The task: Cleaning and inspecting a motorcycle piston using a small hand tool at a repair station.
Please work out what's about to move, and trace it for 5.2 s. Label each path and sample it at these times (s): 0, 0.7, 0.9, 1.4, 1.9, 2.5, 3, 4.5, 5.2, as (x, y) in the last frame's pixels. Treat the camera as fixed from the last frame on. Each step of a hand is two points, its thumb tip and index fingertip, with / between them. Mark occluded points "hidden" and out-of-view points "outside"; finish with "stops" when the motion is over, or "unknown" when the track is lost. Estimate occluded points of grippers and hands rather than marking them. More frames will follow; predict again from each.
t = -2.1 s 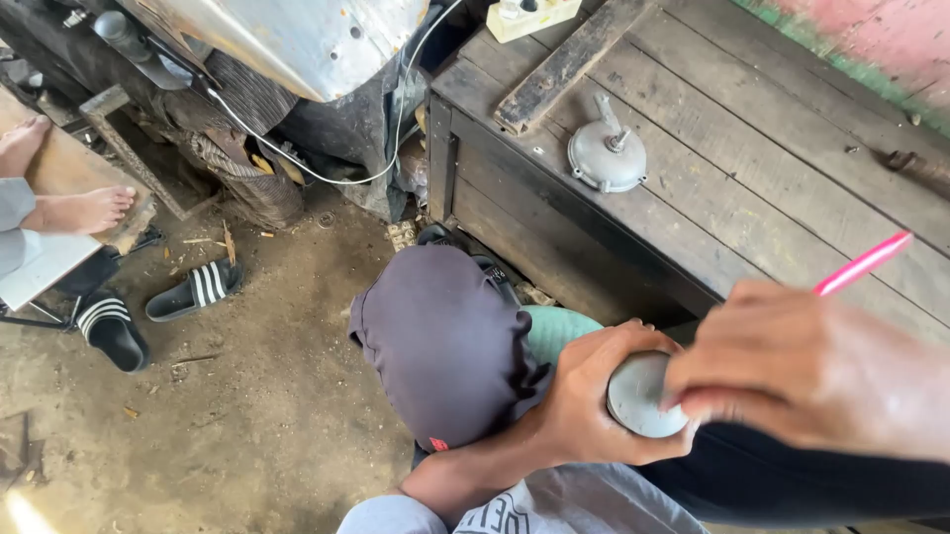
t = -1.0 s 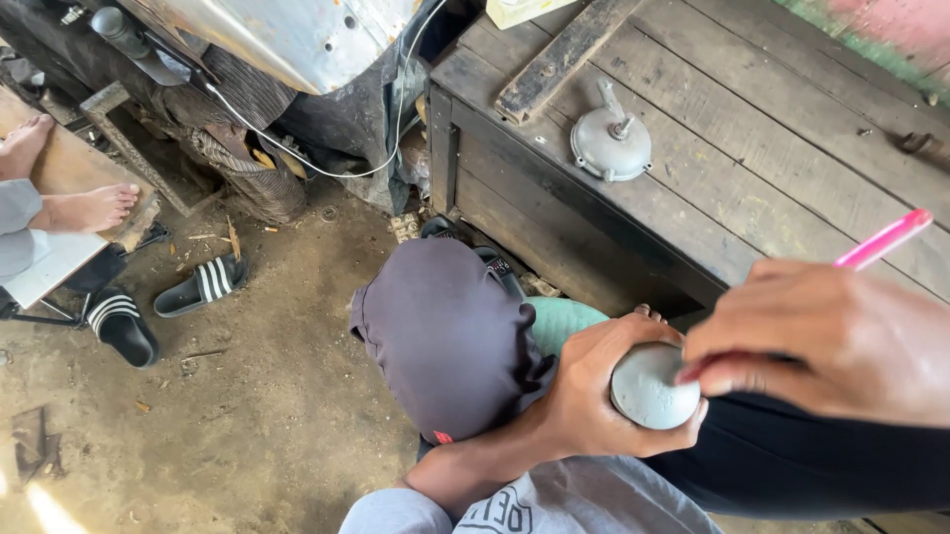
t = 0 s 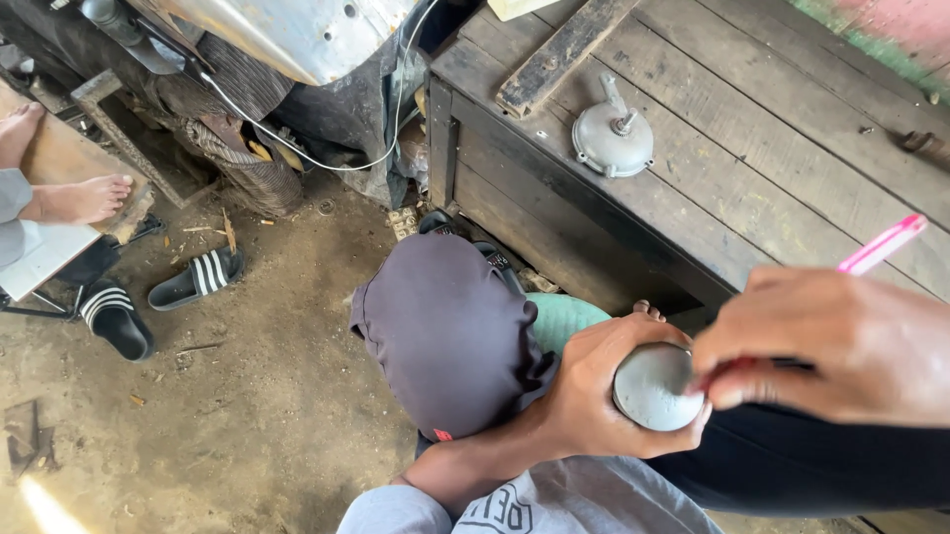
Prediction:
silver metal piston: (656, 387) (660, 388) (655, 387) (660, 385) (652, 386) (650, 386) (662, 387) (664, 401) (664, 410)
pink toothbrush: (858, 263) (890, 262) (872, 299) (893, 255) (853, 319) (855, 328) (905, 290) (903, 298) (889, 312)
left hand: (700, 408)/(682, 347) (702, 408)/(684, 345) (705, 424)/(687, 346) (701, 405)/(683, 346) (714, 423)/(687, 346) (713, 423)/(686, 344) (704, 409)/(686, 340) (698, 416)/(686, 348) (702, 433)/(690, 360)
right hand: (729, 410)/(709, 385) (728, 384)/(715, 354) (722, 444)/(712, 419) (728, 359)/(719, 333) (709, 444)/(698, 413) (700, 448)/(686, 416) (712, 375)/(712, 347) (703, 384)/(699, 354) (698, 404)/(708, 373)

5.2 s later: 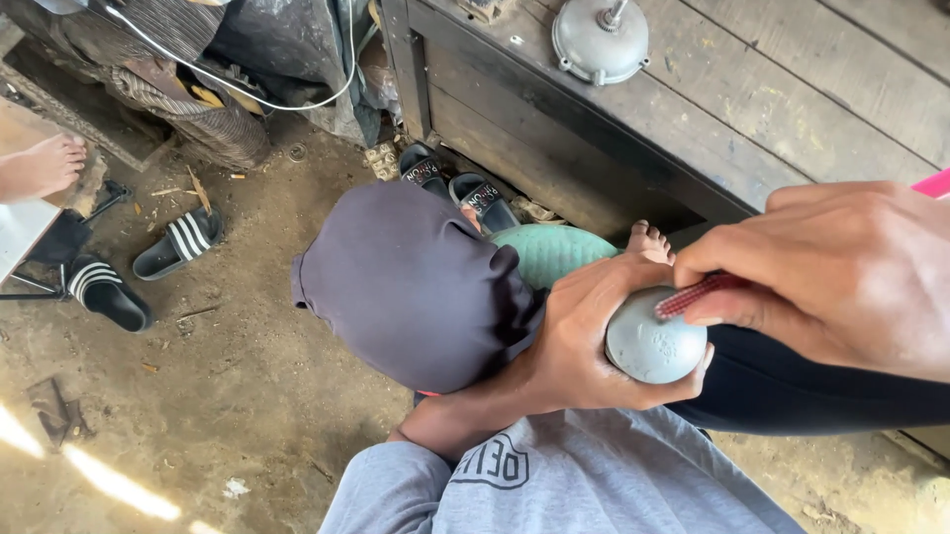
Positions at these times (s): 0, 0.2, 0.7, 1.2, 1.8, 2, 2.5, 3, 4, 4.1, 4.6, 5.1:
silver metal piston: (655, 337) (644, 340) (652, 328) (653, 334) (644, 333) (654, 332) (648, 331) (641, 332) (631, 326) (624, 324) (620, 318) (621, 315)
pink toothbrush: (928, 188) (885, 226) (730, 272) (703, 314) (685, 345) (709, 285) (692, 333) (894, 240) outside (949, 252) (949, 199) outside
left hand: (699, 355)/(681, 278) (695, 359)/(684, 275) (700, 346)/(673, 270) (700, 364)/(683, 277) (700, 367)/(683, 282) (700, 351)/(677, 266) (693, 365)/(680, 276) (695, 375)/(675, 276) (692, 345)/(658, 268) (712, 372)/(664, 274) (684, 340)/(649, 266) (680, 332)/(649, 263)
right hand: (694, 324)/(704, 289) (667, 351)/(671, 323) (720, 304)/(724, 276) (692, 342)/(707, 316) (685, 368)/(682, 337) (701, 319)/(702, 284) (693, 351)/(697, 327) (696, 405)/(691, 370) (700, 317)/(693, 275) (694, 379)/(684, 343) (696, 337)/(685, 305) (707, 281)/(705, 244)

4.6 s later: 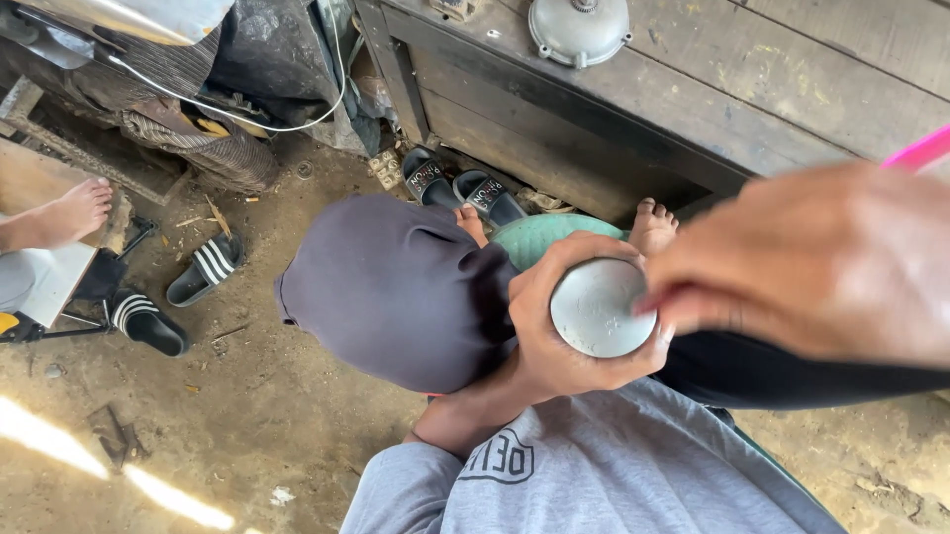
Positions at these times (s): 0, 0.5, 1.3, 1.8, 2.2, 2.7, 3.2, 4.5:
pink toothbrush: (904, 160) (937, 129) (894, 152) (834, 209) (843, 197) (900, 141) (934, 98) (928, 152)
left hand: (667, 324)/(623, 253) (661, 316)/(622, 251) (659, 321)/(616, 248) (672, 356)/(622, 247) (669, 334)/(620, 246) (663, 310)/(622, 247) (668, 316)/(627, 250) (669, 315)/(629, 242)
right hand: (676, 319)/(661, 289) (684, 263)/(678, 227) (677, 324)/(661, 289) (668, 392)/(666, 355) (667, 379)/(668, 350) (673, 297)/(667, 268) (683, 233)/(689, 199) (691, 312)/(679, 280)

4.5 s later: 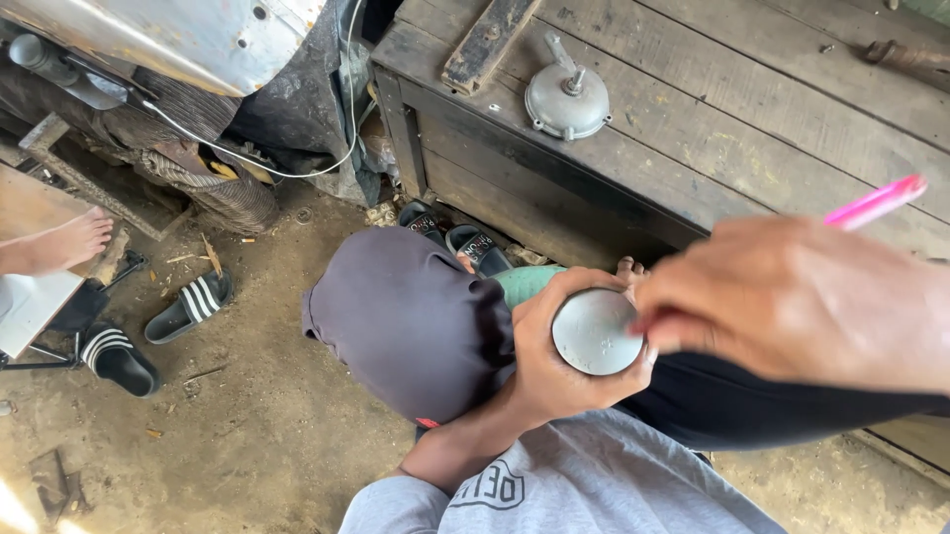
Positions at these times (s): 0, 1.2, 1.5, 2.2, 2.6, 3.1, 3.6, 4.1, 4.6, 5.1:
pink toothbrush: (846, 218) (853, 210) (859, 191) (830, 223) (831, 203) (856, 190) (817, 250) (797, 270) (817, 235) (864, 188)
right hand: (668, 345)/(658, 317) (666, 321)/(655, 292) (665, 298)/(663, 269) (659, 355)/(660, 332) (655, 321)/(645, 299) (661, 302)/(667, 274) (648, 393)/(659, 366) (645, 420)/(648, 389) (650, 362)/(646, 344) (661, 288)/(665, 261)

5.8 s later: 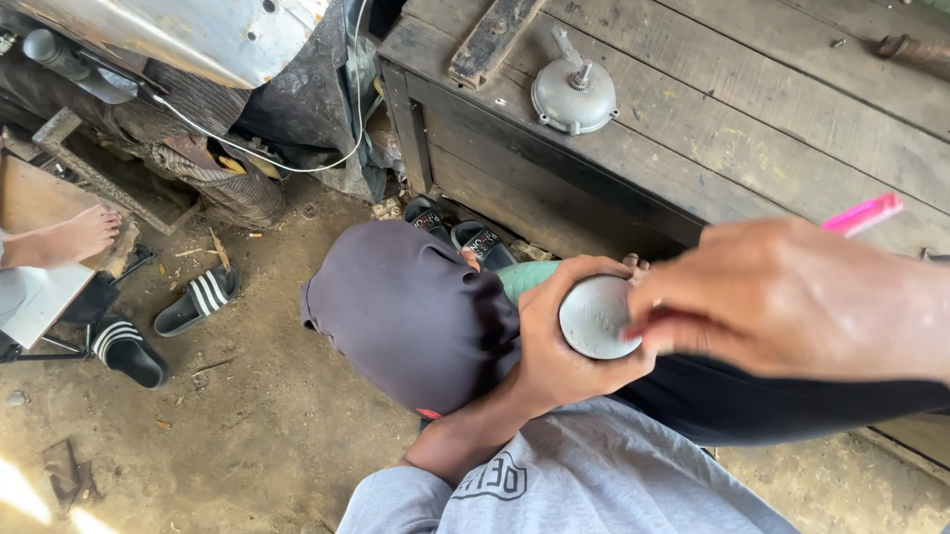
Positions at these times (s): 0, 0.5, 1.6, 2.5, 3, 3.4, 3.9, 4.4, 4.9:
silver metal piston: (600, 317) (604, 316) (591, 297) (657, 287) (621, 282) (621, 311) (624, 310) (620, 304) (615, 306)
pink toothbrush: (842, 224) (850, 207) (869, 209) (930, 205) (911, 210) (733, 306) (907, 246) (868, 266) (876, 258)
left hand: (654, 343)/(623, 269) (653, 332)/(620, 271) (590, 252)/(628, 244) (699, 237)/(714, 224) (646, 238)/(660, 227) (628, 246)/(662, 249) (630, 250)/(662, 252) (629, 250)/(655, 252) (628, 258)/(654, 252)
right hand: (654, 348)/(656, 328) (659, 312)/(654, 291) (682, 292)/(652, 264) (749, 291)/(775, 263) (711, 302)/(706, 281) (739, 304)/(769, 288) (730, 310)/(740, 289) (694, 340)/(695, 328) (705, 341)/(705, 324)

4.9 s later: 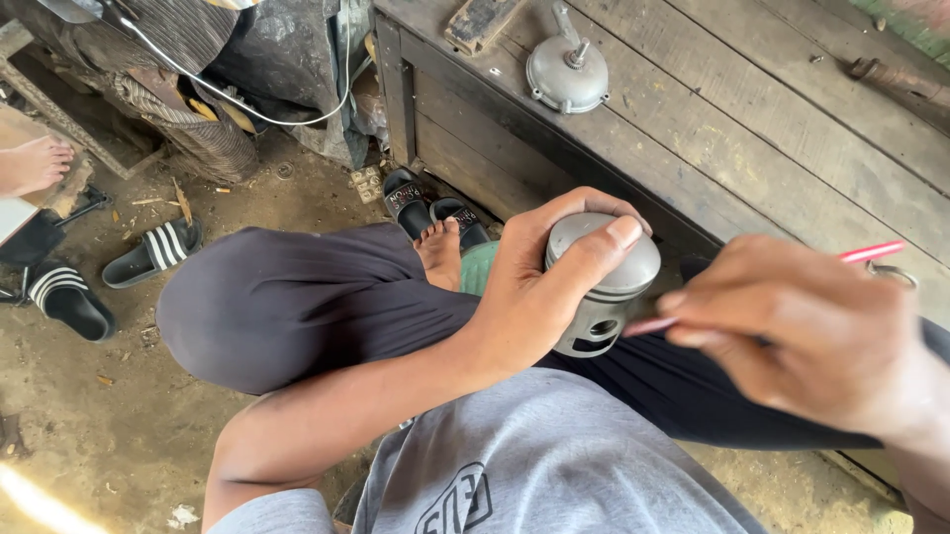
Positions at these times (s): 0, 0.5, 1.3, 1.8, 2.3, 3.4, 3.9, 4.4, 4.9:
silver metal piston: (600, 285) (600, 288) (595, 286) (599, 285) (624, 283) (644, 298) (635, 302) (632, 302) (647, 320)
pink toothbrush: (852, 257) (870, 259) (853, 271) (912, 250) (908, 275) (895, 301) (875, 316) (897, 313) (923, 323)
left hand: (618, 235)/(642, 235) (620, 239)/(643, 241) (615, 240)/(633, 240) (648, 277)/(644, 242) (653, 339)/(647, 247) (676, 363)/(659, 259) (659, 369)/(648, 254) (651, 360)/(657, 268) (684, 387)/(677, 281)
right hand: (681, 329)/(684, 311) (687, 328)/(690, 301) (671, 344)/(657, 315) (699, 317)/(693, 289) (695, 341)/(700, 300) (677, 351)/(691, 325) (659, 371)/(657, 343) (665, 372)/(664, 339) (683, 405)/(694, 368)

